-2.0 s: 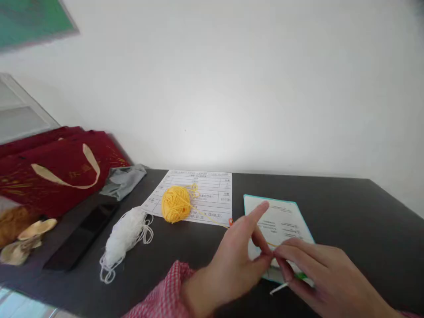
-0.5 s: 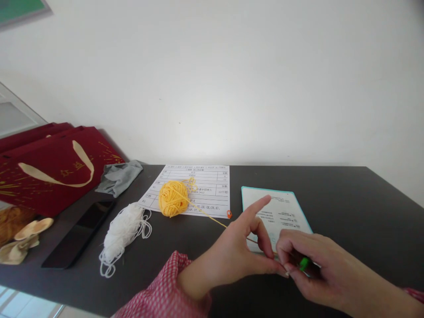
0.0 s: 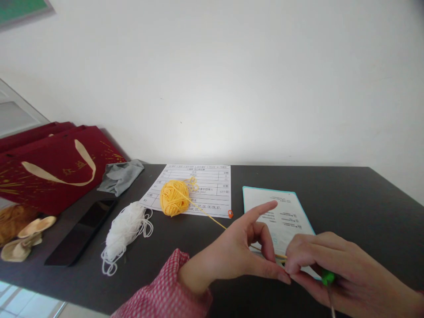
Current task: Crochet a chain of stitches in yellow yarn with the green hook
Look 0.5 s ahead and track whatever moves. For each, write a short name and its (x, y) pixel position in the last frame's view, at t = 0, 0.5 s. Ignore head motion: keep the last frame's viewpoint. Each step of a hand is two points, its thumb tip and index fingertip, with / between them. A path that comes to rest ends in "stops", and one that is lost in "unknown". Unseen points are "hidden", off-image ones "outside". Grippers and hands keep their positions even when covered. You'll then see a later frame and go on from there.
green crochet hook: (327, 278) (315, 291)
left hand: (305, 303)/(278, 202) (302, 316)/(283, 213)
right hand: (297, 268)/(291, 278) (303, 278)/(294, 295)

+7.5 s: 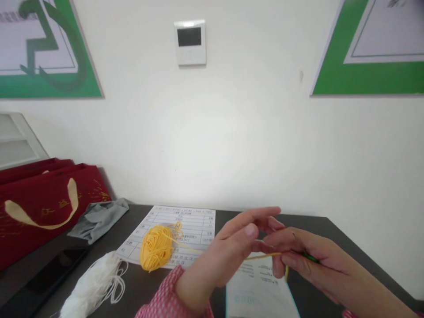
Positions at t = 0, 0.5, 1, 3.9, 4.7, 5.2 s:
green crochet hook: (310, 258) (293, 238) (283, 247) (348, 222) (321, 250) (280, 253)
yellow yarn strand: (264, 256) (230, 228) (240, 215) (258, 245) (238, 236) (223, 228)
left hand: (257, 225)/(279, 211) (138, 228)/(192, 233) (257, 225)/(252, 202) (295, 286)/(277, 240) unknown
right hand: (275, 252)/(265, 255) (259, 228)/(260, 235) (251, 234)/(251, 247) (345, 212)/(338, 210) (313, 238)/(297, 233) (266, 248)/(258, 250)

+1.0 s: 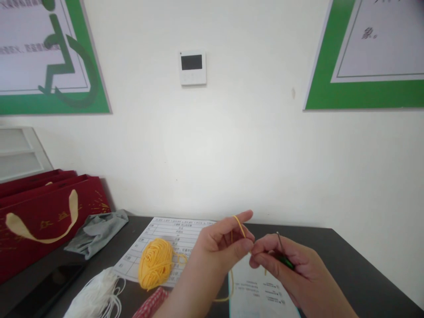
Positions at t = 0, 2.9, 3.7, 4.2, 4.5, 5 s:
green crochet hook: (286, 261) (347, 234) (326, 265) (285, 269) outside (253, 313)
yellow yarn strand: (241, 228) (260, 259) (240, 249) (225, 241) (200, 236) (188, 243)
left hand: (258, 238)/(252, 214) (298, 302)/(279, 254) unknown
right hand: (253, 247)/(253, 261) (343, 224)/(336, 221) (317, 251)/(301, 246) (270, 263)/(262, 265) outside/(222, 314) (243, 310)/(228, 303)

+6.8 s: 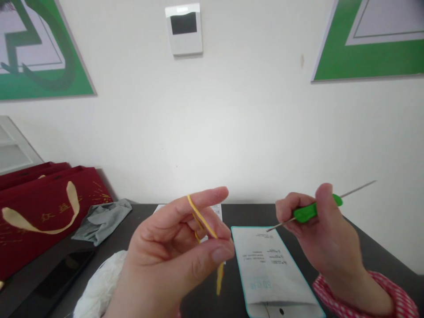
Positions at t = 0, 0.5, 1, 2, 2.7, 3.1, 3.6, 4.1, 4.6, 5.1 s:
green crochet hook: (317, 208) (358, 222) (349, 224) (330, 208) (315, 211) (414, 230) (368, 231) (357, 232) (325, 212) (326, 217)
yellow yarn strand: (202, 218) (255, 219) (263, 225) (258, 221) (252, 213) (252, 213) (252, 213) (267, 228) (265, 224) (257, 211)
left hand: (246, 237)/(225, 191) (285, 242)/(271, 208) (296, 257)/(278, 218) (277, 225)/(270, 211) (271, 222)/(264, 200) (275, 225)/(264, 200) (272, 226)/(261, 199) (285, 256)/(276, 223) (278, 231)/(273, 214) (273, 218)/(261, 196)
right hand: (318, 180)/(280, 218) (341, 208)/(312, 221) (321, 219)/(298, 227) (315, 193)/(293, 217) (304, 193)/(295, 164) outside/(343, 213) (331, 205)/(292, 210) (311, 235)/(297, 248) (302, 194)/(289, 224) (305, 197)/(286, 215)

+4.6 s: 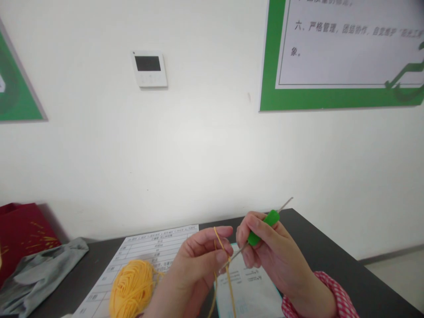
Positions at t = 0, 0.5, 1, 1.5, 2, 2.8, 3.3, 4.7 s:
green crochet hook: (263, 228) (263, 233) (291, 274) (290, 258) (274, 242) (237, 242) (239, 238) (259, 245)
yellow yarn strand: (223, 246) (216, 235) (217, 236) (217, 242) (198, 231) (186, 233) (197, 231) (209, 232)
left hand: (231, 252)/(230, 234) (227, 240)/(221, 217) (231, 254)/(222, 217) (233, 264)/(227, 223) (212, 226)/(212, 215) (190, 218)/(197, 210) (186, 218)/(195, 213) (214, 234)/(222, 224)
right hand: (246, 214)/(240, 244) (248, 216)/(236, 235) (249, 252)/(238, 270) (253, 249)/(240, 261) (255, 230)/(241, 263) (200, 251)/(208, 257) (206, 241)/(216, 249) (220, 245)/(222, 255)

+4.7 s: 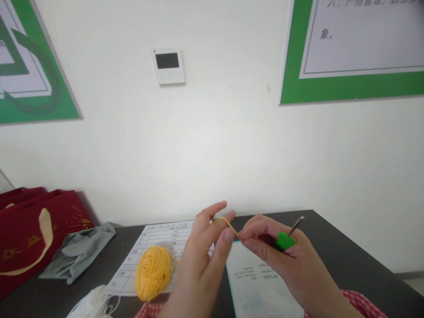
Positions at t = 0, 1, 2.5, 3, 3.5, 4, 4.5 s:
green crochet hook: (282, 242) (321, 266) (293, 240) (253, 257) (289, 291) (264, 263) (266, 231)
yellow yarn strand: (229, 225) (247, 257) (233, 231) (234, 234) (240, 251) (234, 238) (220, 222)
left hand: (234, 227)/(242, 219) (261, 274)/(261, 254) (252, 238)/(244, 224) (247, 251)/(244, 219) (255, 275)/(255, 236) (245, 235)/(243, 215) (226, 218)/(222, 203)
right hand: (241, 238)/(243, 249) (294, 261)/(284, 287) (278, 218)/(263, 244) (246, 288)/(239, 265) (302, 315)/(262, 285) (281, 292)/(249, 274) (239, 223)/(225, 233)

